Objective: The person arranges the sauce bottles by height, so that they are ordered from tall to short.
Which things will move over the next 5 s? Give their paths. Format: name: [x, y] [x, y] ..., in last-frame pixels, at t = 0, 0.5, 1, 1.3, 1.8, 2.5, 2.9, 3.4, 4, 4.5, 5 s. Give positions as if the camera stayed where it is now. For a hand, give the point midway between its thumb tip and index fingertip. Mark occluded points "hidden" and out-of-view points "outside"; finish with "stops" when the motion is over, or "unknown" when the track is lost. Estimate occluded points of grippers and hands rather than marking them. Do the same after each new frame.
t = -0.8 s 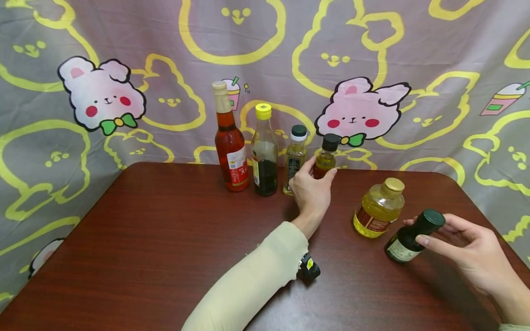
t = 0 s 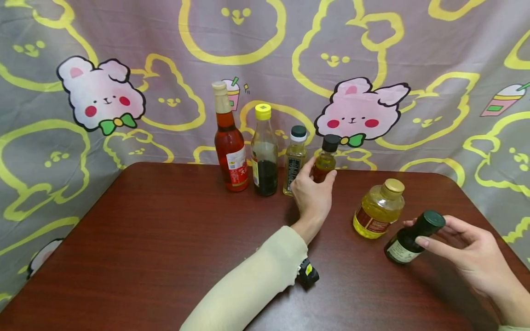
wide yellow oil bottle with gold cap: [378, 211] [378, 211] [378, 211] [378, 211] [379, 210] [379, 209] [380, 209] [379, 209] [370, 200] [364, 185] [363, 180]
left hand: [325, 161] [336, 164] [375, 184] [385, 195] [385, 201] [383, 204] [383, 204] [383, 204] [376, 194] [370, 179] [368, 175]

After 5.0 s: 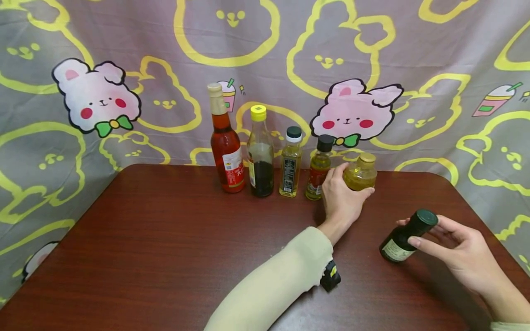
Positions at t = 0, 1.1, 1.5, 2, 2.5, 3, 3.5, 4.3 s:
small dark green bottle: [408, 236] [408, 236] [408, 236] [408, 236] [411, 218] [402, 191] [389, 184] [390, 184]
right hand: [410, 229] [411, 229] [411, 228] [411, 228] [413, 211] [407, 187] [392, 176] [395, 178]

